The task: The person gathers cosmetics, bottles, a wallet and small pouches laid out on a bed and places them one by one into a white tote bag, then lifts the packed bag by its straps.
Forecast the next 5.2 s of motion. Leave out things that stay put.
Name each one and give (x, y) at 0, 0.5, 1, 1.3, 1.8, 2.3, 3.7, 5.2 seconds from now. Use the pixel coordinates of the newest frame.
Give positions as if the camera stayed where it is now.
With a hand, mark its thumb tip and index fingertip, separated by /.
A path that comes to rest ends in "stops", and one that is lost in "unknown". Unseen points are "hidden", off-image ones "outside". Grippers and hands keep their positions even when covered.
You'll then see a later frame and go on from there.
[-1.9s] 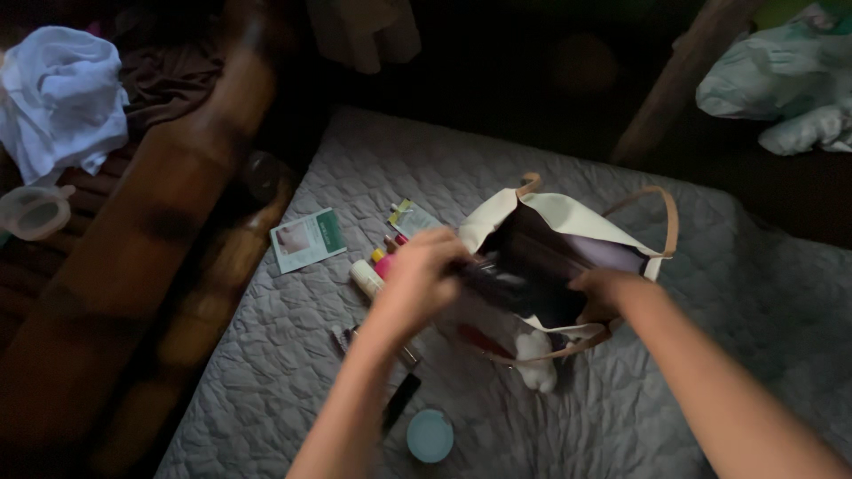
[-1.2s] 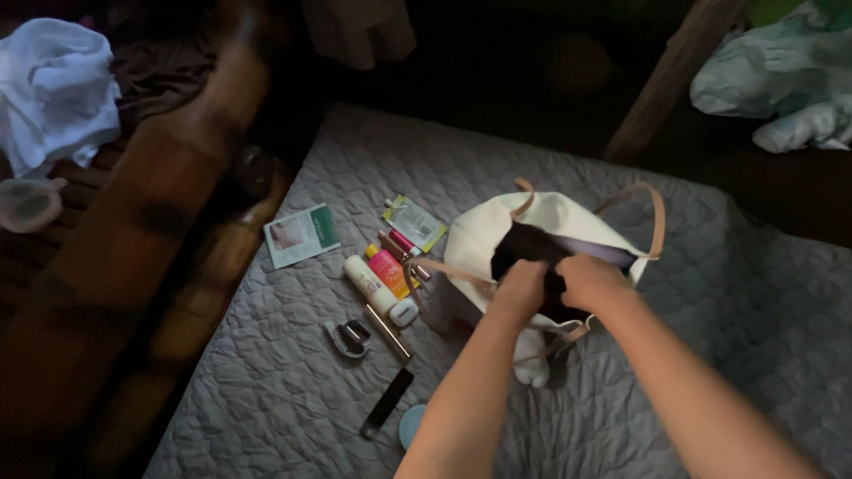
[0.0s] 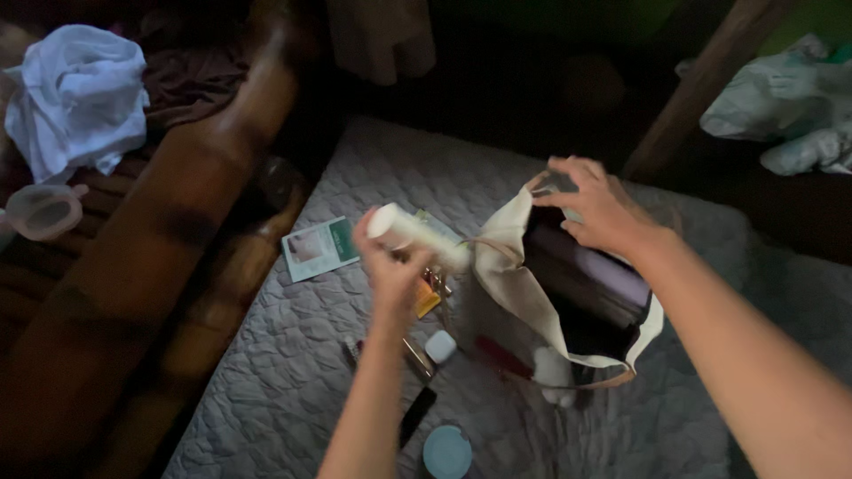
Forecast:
pink and orange tube: (425, 298) (425, 298) (425, 298) (425, 298) (411, 286) (401, 241) (520, 288) hidden
left hand: (429, 251)/(377, 215) (526, 231)/(531, 218) (506, 225)/(511, 219) (510, 232)/(511, 234) (415, 284)/(381, 278) (414, 249)/(392, 235) (492, 291)/(515, 280) (546, 311)/(546, 308)
right hand: (566, 225)/(541, 203) (575, 238)/(557, 234) (597, 282)/(575, 207) (586, 282)/(574, 205) (587, 278)/(566, 248) (566, 294)/(569, 261) (507, 280)/(502, 265) (541, 270)/(530, 253)

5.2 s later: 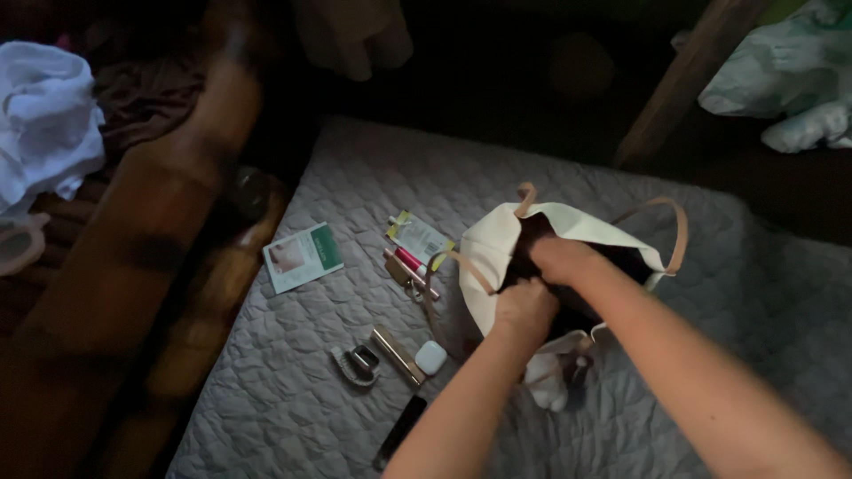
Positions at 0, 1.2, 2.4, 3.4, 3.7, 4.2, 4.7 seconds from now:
white tote bag with tan straps: (552, 269) (564, 274) (570, 283) (567, 279) (572, 283) (564, 282) (553, 281)
gold cosmetic tube: (398, 355) (398, 355) (398, 355) (419, 350) (480, 328) hidden hidden
left hand: (539, 308)/(538, 304) (518, 269)/(539, 244) (524, 340)/(523, 334) (406, 332)/(411, 329) (480, 288)/(461, 250) (547, 299)/(549, 298) (520, 296)/(522, 294)
right hand: (533, 265)/(521, 247) (512, 268)/(493, 254) (548, 285)/(540, 269) (557, 285)/(548, 270) (547, 287)/(515, 256) (595, 305)/(596, 306) (548, 303)/(552, 306)

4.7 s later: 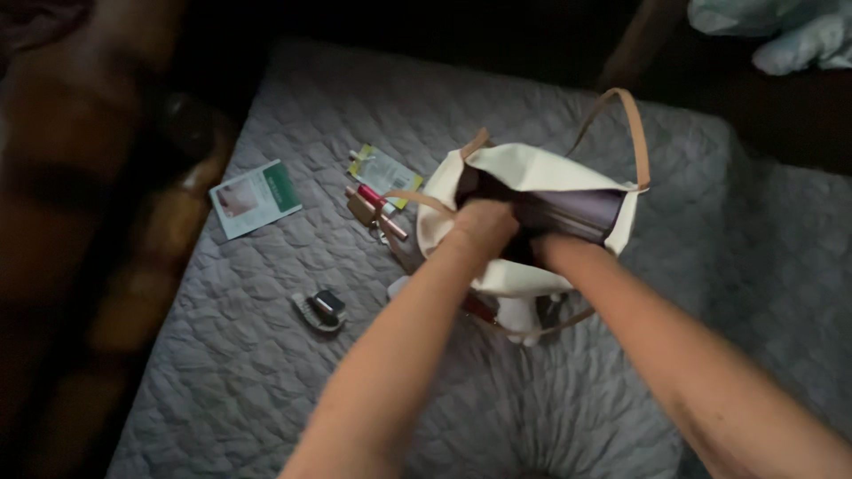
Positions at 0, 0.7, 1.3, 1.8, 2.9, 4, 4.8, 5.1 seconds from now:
white tote bag with tan straps: (530, 220) (527, 214) (530, 228) (530, 228) (528, 243) (526, 244) (520, 221) (529, 206)
white earbuds case: (398, 289) hidden hidden (521, 213) (553, 225) (551, 229) (527, 273) hidden
smartwatch with grey band: (321, 310) (321, 310) (325, 319) (333, 271) (497, 200) (493, 200) hidden hidden
left hand: (495, 237)/(498, 236) (466, 214)/(474, 207) (363, 295)/(361, 267) (329, 247)/(329, 240) (507, 206)/(520, 168) (485, 215)/(495, 167) (471, 262)/(472, 257) (509, 228)/(515, 225)
right hand: (525, 244)/(529, 247) (498, 262)/(498, 256) (408, 299)/(402, 277) (555, 207)/(520, 180) (557, 214)/(539, 196) (561, 242)/(560, 195) (555, 198)/(554, 149) (561, 158)/(559, 119)

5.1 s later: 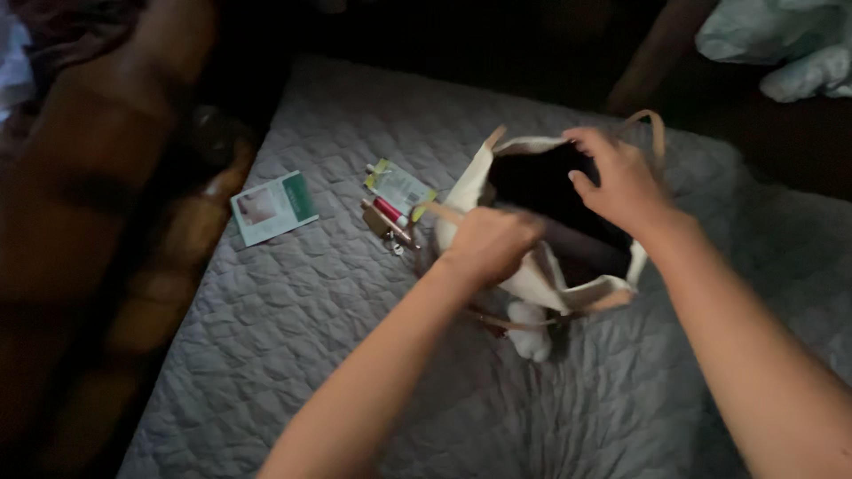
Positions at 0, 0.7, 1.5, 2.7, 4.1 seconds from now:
white tote bag with tan straps: (546, 224) (556, 227) (538, 244) stops
keys with brown tag: (381, 226) (381, 226) hidden (565, 224) (556, 247)
red lip tint with white cap: (390, 212) (390, 212) hidden (393, 192) (401, 268)
yellow spouted sachet: (401, 189) (401, 189) (401, 189) (409, 191) (483, 202)
left hand: (520, 244)/(526, 241) (508, 235)/(500, 215) (394, 243)/(391, 236) (409, 197)/(404, 185) (440, 244)/(441, 251)
right hand: (573, 177)/(572, 139) (570, 252)/(571, 247) (398, 230)/(394, 211) (596, 170)/(541, 166) (583, 217)/(559, 212)

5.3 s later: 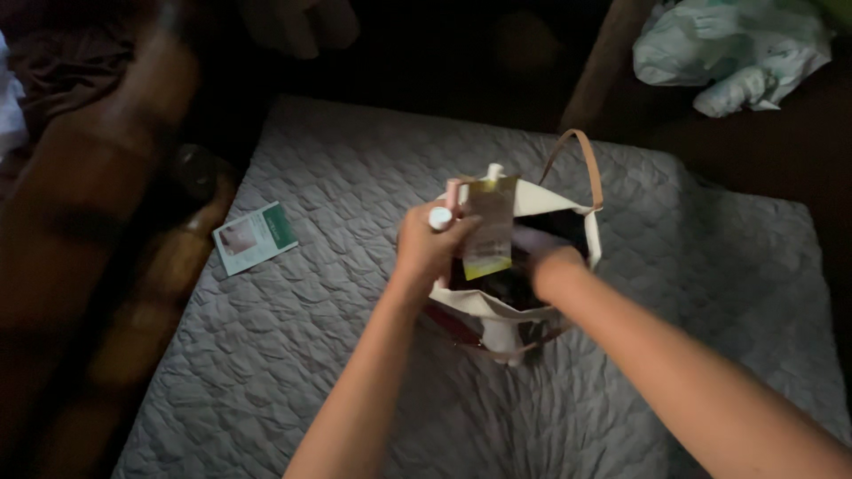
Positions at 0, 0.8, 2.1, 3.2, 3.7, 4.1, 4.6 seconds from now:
white tote bag with tan straps: (516, 253) (511, 251) (516, 246) (516, 241) (520, 242) (520, 243) (542, 253)
long black cosmetic tube: (371, 381) (371, 381) (346, 272) hidden hidden hidden hidden
flat dark red item: (454, 326) (454, 326) (454, 326) hidden (479, 219) (483, 279) (483, 279)
green and white sachet: (254, 237) (254, 237) (254, 237) (254, 237) (254, 237) (254, 237) (272, 224)
left hand: (477, 222)/(467, 224) (511, 271)/(506, 278) (371, 268)/(363, 261) (444, 329)/(446, 317) (487, 239)/(493, 212) (336, 200)/(337, 189) (322, 262)/(292, 231)
right hand: (542, 282)/(538, 276) (552, 306)/(553, 300) (510, 257)/(520, 249) (516, 263)/(519, 253) (520, 288)/(512, 277) (527, 295)/(520, 282) (544, 303)/(545, 286)

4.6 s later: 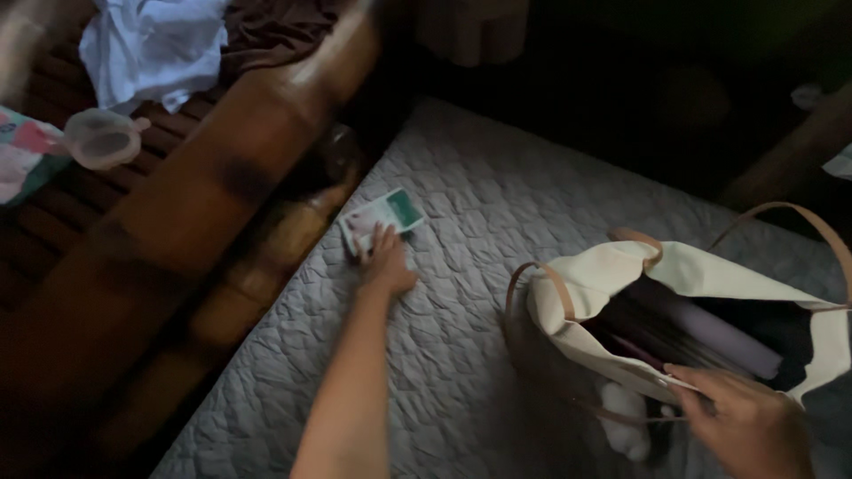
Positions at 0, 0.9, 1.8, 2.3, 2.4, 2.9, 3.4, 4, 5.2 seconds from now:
white tote bag with tan straps: (686, 333) (665, 317) (661, 329) (642, 326) (642, 325) (660, 326) (730, 353) outside outside
left hand: (416, 270)/(395, 231) (650, 348)/(655, 350) (632, 357)/(646, 357) (648, 312)/(647, 312) (647, 309)/(647, 308) (575, 331)/(574, 248) (737, 168)/(726, 127) unknown
right hand: (673, 391)/(677, 371) (690, 432)/(679, 416) (678, 278)/(679, 269) (685, 322)/(665, 302) (685, 321)/(664, 303) (720, 387)/(769, 298) outside unknown

